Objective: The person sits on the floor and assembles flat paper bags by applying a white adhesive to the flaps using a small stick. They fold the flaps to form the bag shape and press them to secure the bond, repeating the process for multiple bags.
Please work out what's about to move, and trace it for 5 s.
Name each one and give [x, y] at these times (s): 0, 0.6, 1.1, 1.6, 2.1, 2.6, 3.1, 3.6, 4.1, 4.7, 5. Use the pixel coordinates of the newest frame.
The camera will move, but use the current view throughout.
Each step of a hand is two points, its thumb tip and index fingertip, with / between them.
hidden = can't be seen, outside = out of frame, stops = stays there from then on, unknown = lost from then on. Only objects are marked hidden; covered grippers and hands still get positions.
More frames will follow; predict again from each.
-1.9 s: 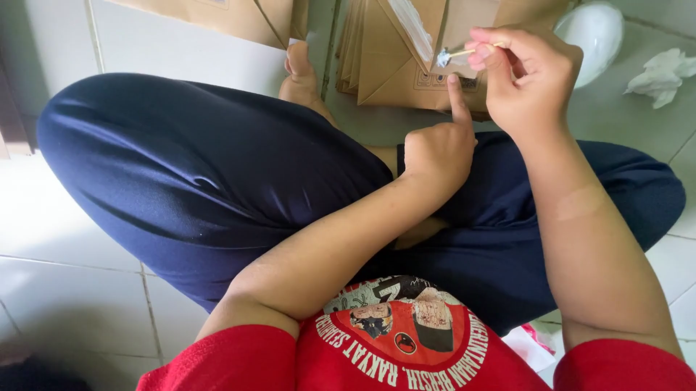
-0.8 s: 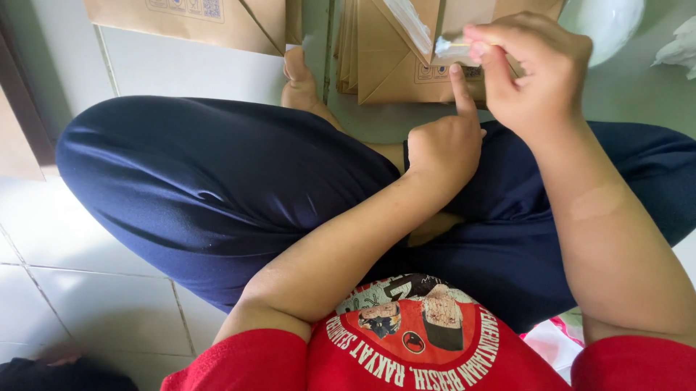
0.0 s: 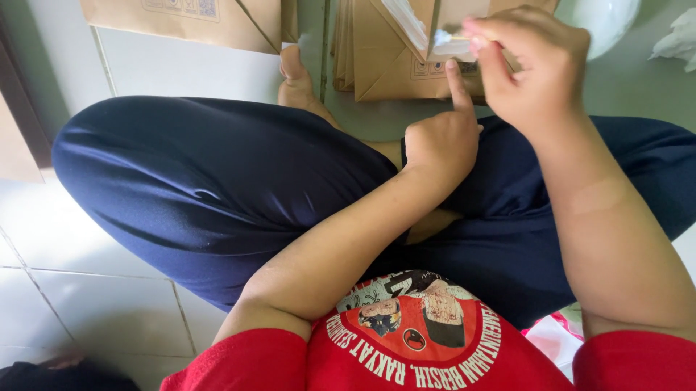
wooden glue stick: [461, 38] [459, 48] [539, 46] [605, 44] [605, 38] [588, 48] [586, 48] [584, 54] [557, 36] [530, 42] [530, 38]
left hand: [481, 131]/[448, 68] [482, 131]/[448, 67] [467, 139]/[436, 78] [460, 146]/[434, 88] [480, 140]/[441, 87] [481, 143]/[461, 84] [478, 146]/[454, 85] [476, 145]/[452, 84] [482, 148]/[460, 88] stops
right hand: [487, 25]/[465, 25] [486, 39]/[462, 36] [630, 0]/[597, 24] [624, 38]/[610, 33] [625, 26]/[615, 22] [615, 24]/[606, 31] [621, 20]/[615, 36] [625, 17]/[612, 36] outside/[590, 24] [553, 5]/[555, 38] [556, 2]/[563, 32]

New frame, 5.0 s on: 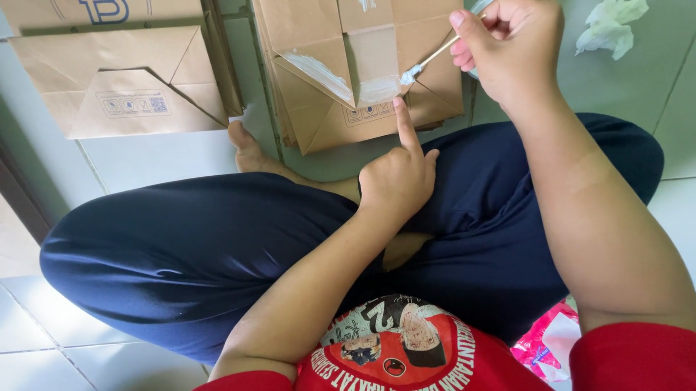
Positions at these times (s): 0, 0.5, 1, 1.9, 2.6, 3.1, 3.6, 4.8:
wooden glue stick: [443, 49] [461, 28] [446, 44] [430, 60] [432, 58] [433, 57] [458, 24] [466, 18]
right hand: [456, 13]/[470, 38] outside/[494, 12] [456, 15]/[479, 33] [431, 36]/[454, 59] unknown

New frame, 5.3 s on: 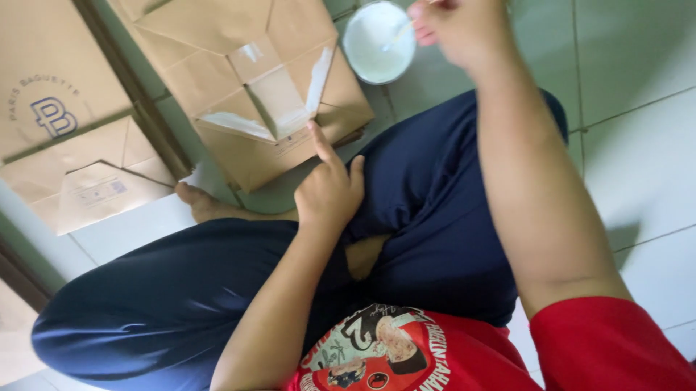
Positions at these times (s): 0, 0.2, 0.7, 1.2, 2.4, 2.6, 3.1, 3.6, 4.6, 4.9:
wooden glue stick: [398, 33] [393, 43] [423, 26] stops
brown paper bag with logo: [245, 52] [245, 52] [245, 52] [276, 80] [266, 35] [260, 29] [257, 23] [264, 21] [281, 46] [282, 43]
left hand: [361, 160]/[308, 126] [356, 164]/[306, 132] [239, 153]/[200, 151] [129, 209]/[90, 202] [264, 134]/[265, 106] [271, 139]/[266, 107] [284, 157]/[265, 106] [291, 150]/[276, 108] [329, 91]/[329, 57] [328, 109]/[315, 58]
right hand: [423, 9]/[416, 17] [394, 23]/[403, 26] [354, 107]/[356, 129] [355, 111]/[360, 140] [315, 77]/[308, 70] [303, 98]/[294, 98] [302, 104]/[277, 80] [321, 120]/[324, 76] [343, 111]/[338, 78] [331, 113]/[335, 76]

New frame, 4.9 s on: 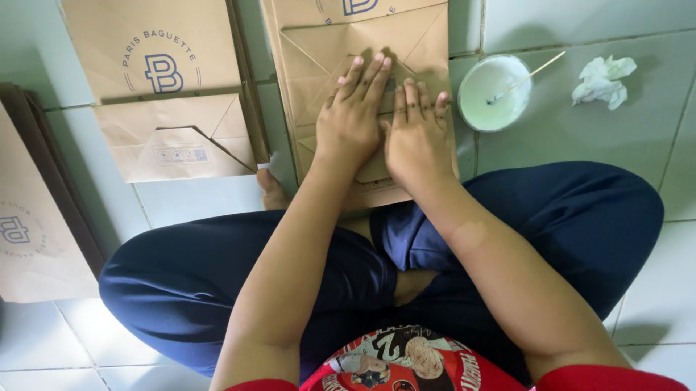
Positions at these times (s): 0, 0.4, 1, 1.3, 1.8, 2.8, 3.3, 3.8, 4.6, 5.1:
brown paper bag with logo: [364, 38] [364, 42] [362, 1] outside outside [345, 19] [346, 21] [357, 21] [349, 18] [373, 56]
left hand: [382, 114]/[386, 60] [368, 110]/[362, 68] [373, 120]/[358, 77] [329, 90]/[328, 89] [300, 82]/[282, 71] [341, 105]/[310, 70] [325, 102]/[302, 66] [335, 94]/[306, 59] [323, 83]/[276, 61] [294, 92]/[297, 105]
right hand: [384, 120]/[400, 84] [373, 111]/[371, 74] [366, 127]/[370, 85] [389, 88]/[389, 74] [450, 40]/[475, 8] [356, 131]/[359, 90] [365, 90]/[370, 57] [414, 96]/[407, 67] [382, 112]/[359, 94] [449, 69]/[469, 63]

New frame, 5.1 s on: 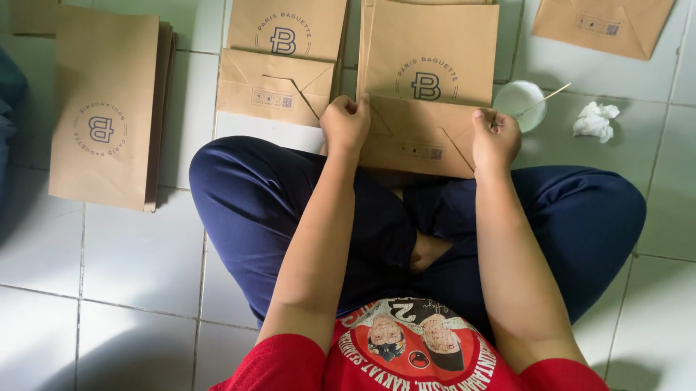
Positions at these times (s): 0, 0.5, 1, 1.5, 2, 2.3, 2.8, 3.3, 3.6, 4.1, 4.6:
brown paper bag with logo: [426, 87] [419, 61] outside [281, 16] [294, 5] [294, 14] [296, 17] [274, 41] stops
brown paper bag with logo: [411, 42] [411, 42] [411, 42] [411, 42] [411, 42] [411, 42] [411, 42] [411, 42] [407, 59] [417, 65] [418, 78]
stack of unglued paper bags: [422, 76] [422, 76] [422, 76] [422, 76] [422, 76] [422, 76] [422, 76] [422, 76] [409, 53] [415, 59] [403, 65]
left hand: [362, 99]/[359, 111] [343, 80]/[347, 81] outside [227, 59]/[230, 38] [231, 43]/[238, 20] [237, 39]/[240, 20] [238, 28]/[244, 40] [362, 69]/[345, 84] [373, 171]/[339, 97] [353, 152]/[340, 101] [364, 167]/[357, 115]
right hand: [477, 112]/[491, 114] [479, 102]/[494, 107] [376, 13]/outside [330, 43]/[345, 15] [340, 37]/[355, 18] [335, 52]/[354, 37] [343, 57]/[364, 42] [452, 119]/[484, 110] [431, 136]/[473, 118] [433, 144]/[477, 118] [428, 169]/[453, 136]

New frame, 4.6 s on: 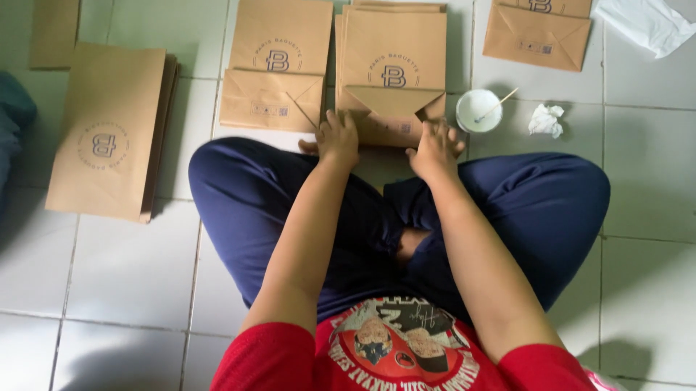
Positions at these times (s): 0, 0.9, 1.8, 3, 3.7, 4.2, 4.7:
wooden glue stick: [497, 104] [497, 104] [497, 104] [497, 104] [497, 104] [497, 104] [480, 102]
brown paper bag with logo: [394, 76] [375, 87] [374, 66] [385, 63] [383, 57] [390, 48] [389, 51]
left hand: [352, 158]/[343, 112] [350, 130]/[334, 125] [364, 153]/[348, 124] [326, 87]/[333, 66] [330, 94]/[338, 81] [326, 80]/[334, 63] [329, 83]/[335, 74]
right hand: [407, 150]/[426, 121] [408, 132]/[406, 122] [380, 130]/[383, 81] [388, 119]/[366, 100] [415, 87]/[409, 85] [508, 94]/[517, 96] [488, 92]/[487, 93]

